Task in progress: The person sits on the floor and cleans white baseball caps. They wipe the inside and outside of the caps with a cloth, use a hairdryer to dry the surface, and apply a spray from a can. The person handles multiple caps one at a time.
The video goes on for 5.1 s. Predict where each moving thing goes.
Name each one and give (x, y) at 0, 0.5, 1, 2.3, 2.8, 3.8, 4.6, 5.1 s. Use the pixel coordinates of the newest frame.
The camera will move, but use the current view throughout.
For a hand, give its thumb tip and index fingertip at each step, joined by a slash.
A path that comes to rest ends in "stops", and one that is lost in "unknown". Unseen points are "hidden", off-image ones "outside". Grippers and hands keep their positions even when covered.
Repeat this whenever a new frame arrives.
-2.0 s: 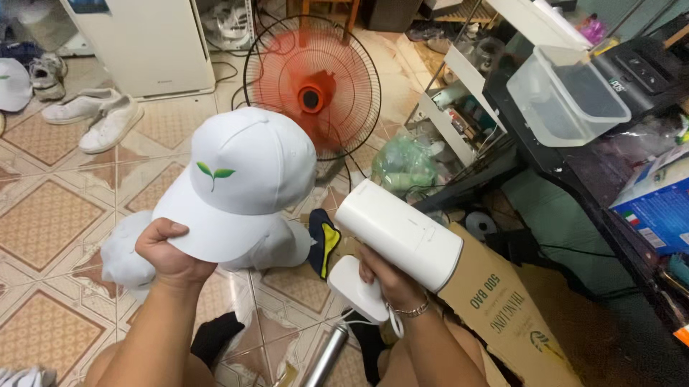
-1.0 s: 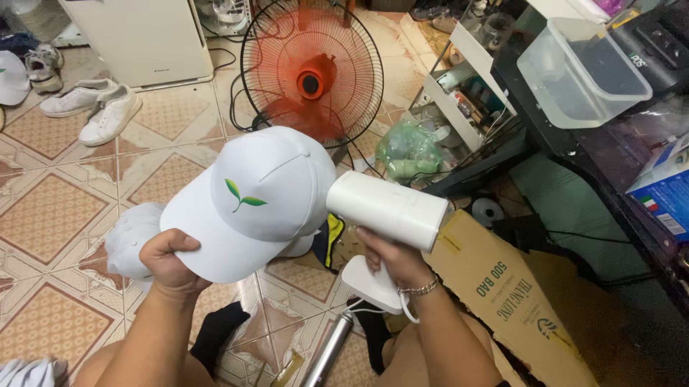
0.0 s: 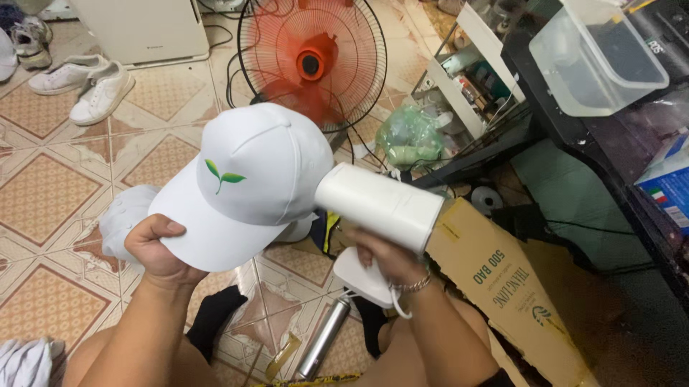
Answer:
white baseball cap with green sprout logo: (248, 183) (257, 190) (266, 195) (259, 186) (261, 197) (258, 210) (277, 196) (275, 195)
white handheld steamer (dryer): (378, 213) (345, 241) (364, 220) (346, 232) (361, 224) (363, 224) (348, 216) (355, 204)
left hand: (173, 226)/(207, 183) (226, 225)/(240, 204) (251, 237)/(256, 237) (263, 247)/(268, 227) (244, 245)/(250, 241) (224, 248)/(240, 228) (267, 257)/(279, 221) (262, 262)/(275, 217)
right hand: (346, 240)/(348, 243) (342, 248)/(339, 233) (344, 243)/(341, 223) (315, 250)/(320, 258) (336, 239)/(340, 240) (343, 242)/(348, 243) (325, 233)/(329, 232) (326, 227)/(332, 228)

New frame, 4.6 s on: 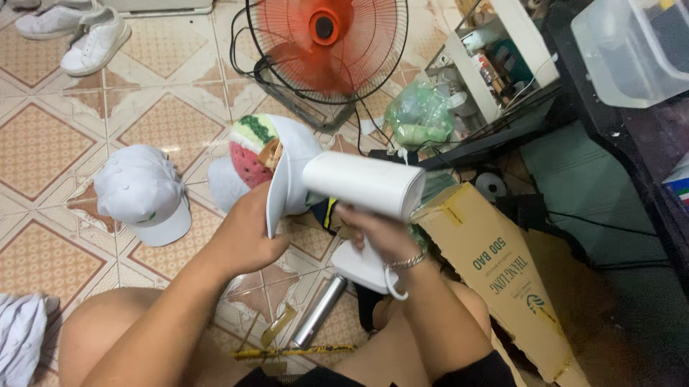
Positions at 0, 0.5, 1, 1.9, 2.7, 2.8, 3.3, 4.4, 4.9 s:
white baseball cap with green sprout logo: (292, 167) (290, 165) (285, 165) (270, 173) (222, 192) (227, 198) (216, 187) (267, 164) (270, 166)
white handheld steamer (dryer): (364, 191) (371, 179) (352, 201) (408, 176) (379, 204) (376, 211) (392, 201) (393, 191) (377, 205)
watermelon plush ball: (251, 148) (248, 141) (249, 146) (264, 114) hidden hidden hidden hidden hidden
left hand: (280, 230)/(292, 194) (274, 235)/(289, 189) (269, 237)/(287, 190) (206, 222)/(236, 166) (121, 211)/(162, 178) (123, 213)/(172, 171) (107, 206)/(143, 171) (192, 187)/(228, 144) (254, 194)/(266, 173)
right hand: (339, 207)/(343, 207) (340, 202)/(346, 203) (333, 216)/(338, 213) (379, 194)/(380, 196) (364, 224)/(363, 224) (361, 228)/(360, 228) (369, 234)/(368, 216) (362, 215)/(364, 219) (353, 220)/(357, 212)

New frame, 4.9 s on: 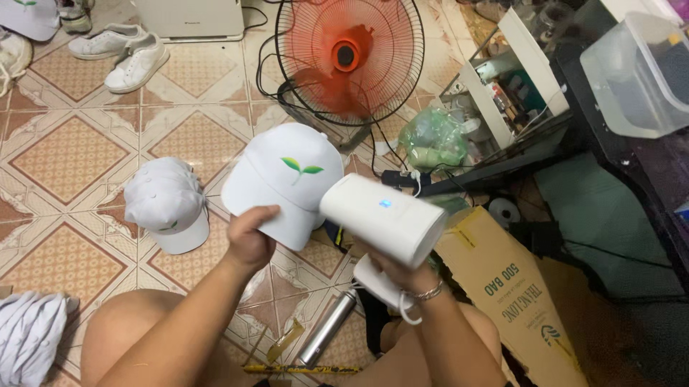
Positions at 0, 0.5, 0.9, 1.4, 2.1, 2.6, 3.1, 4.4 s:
white baseball cap with green sprout logo: (284, 181) (289, 181) (284, 179) (280, 166) (313, 173) (313, 175) (303, 177) (307, 199)
white handheld steamer (dryer): (383, 221) (377, 218) (388, 206) (399, 207) (387, 206) (384, 210) (422, 204) (383, 209)
watermelon plush ball: hidden hidden hidden (235, 147) (280, 149) (282, 152) (267, 152) (286, 165)
brown patterned cloth: hidden hidden hidden hidden (297, 163) (295, 163) (284, 152) (305, 172)
left hand: (268, 205)/(279, 187) (279, 224)/(287, 195) (270, 224)/(281, 197) (282, 221)/(285, 200) (288, 242)/(307, 188) (289, 242)/(306, 184) (288, 236)/(292, 171) (287, 242)/(289, 166)
right hand: (360, 235)/(364, 228) (355, 230)/(356, 236) (359, 228)/(357, 227) (368, 221)/(372, 227) (359, 226)/(360, 216) (360, 223)/(364, 221) (387, 212)/(390, 215) (358, 233)/(364, 225)

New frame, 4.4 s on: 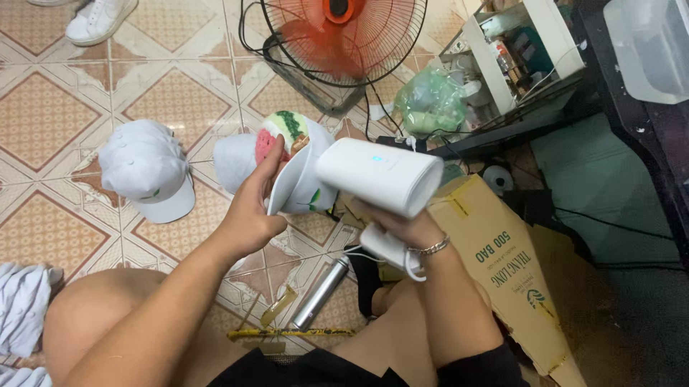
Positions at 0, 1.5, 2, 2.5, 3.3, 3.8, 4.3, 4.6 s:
white baseball cap with green sprout logo: (301, 174) (230, 128) (233, 132) (247, 121) (288, 232) (268, 341) (277, 343) (270, 349)
white handheld steamer (dryer): (379, 181) (277, 218) (296, 230) stops
silver spray can: (321, 293) (321, 293) (314, 289) (350, 249) (362, 343) (379, 346) (374, 328) (363, 343)
left hand: (281, 221)/(281, 137) (180, 139)/(197, 117) (197, 153)/(204, 123) (252, 158)/(240, 117) (265, 288)/(274, 219) outside/(233, 309) outside/(240, 327) outside/(232, 334)
right hand: (356, 209)/(362, 201) (277, 237)/(289, 218) (332, 240)/(348, 237) (337, 232)/(368, 221) (439, 337)/(389, 310) outside/(436, 322) (363, 373)/(395, 321) outside/(374, 365)

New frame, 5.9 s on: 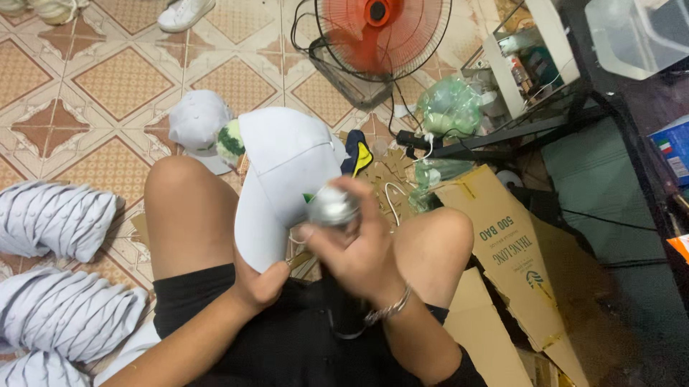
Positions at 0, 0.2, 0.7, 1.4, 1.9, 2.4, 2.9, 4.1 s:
white baseball cap with green sprout logo: (282, 177) (278, 176) (247, 147) (272, 169) (283, 151) (327, 249) (309, 257) (326, 162)
silver spray can: (339, 253) (359, 239) (366, 201) (338, 251) (342, 241) stops
watermelon plush ball: (230, 141) (223, 144) hidden hidden hidden (234, 271) (224, 261) hidden
brown patterned cloth: hidden hidden hidden hidden hidden (291, 240) (290, 261) hidden
left hand: (277, 262)/(278, 220) (273, 255)/(275, 225) (245, 201)/(244, 198) (255, 189)/(260, 171) (274, 157)/(282, 145) (321, 287)/(325, 246) (282, 278)/(302, 246) (318, 205)/(312, 200)
right hand: (310, 227)/(339, 182) (327, 202)/(356, 163) (365, 172)/(399, 162) (337, 222)/(361, 226) (295, 186)/(307, 166) (369, 247)/(366, 240) (344, 248)/(340, 242) (373, 234)/(371, 215)

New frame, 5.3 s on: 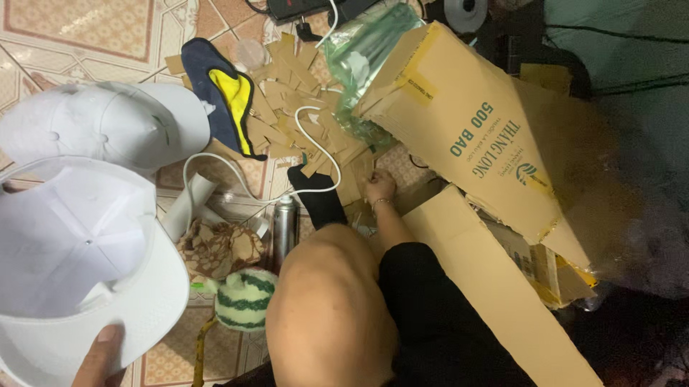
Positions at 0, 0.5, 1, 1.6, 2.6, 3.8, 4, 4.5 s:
white baseball cap with green sprout logo: (84, 263) (57, 261) outside outside outside outside outside outside
small cardboard strip: (366, 172) (406, 170) outside outside outside outside outside outside
left hand: (106, 323)/(69, 299) (103, 345)/(62, 308) outside outside outside outside outside outside
right hand: (364, 180)/(373, 174) (416, 160)/(420, 157) outside outside outside outside outside outside

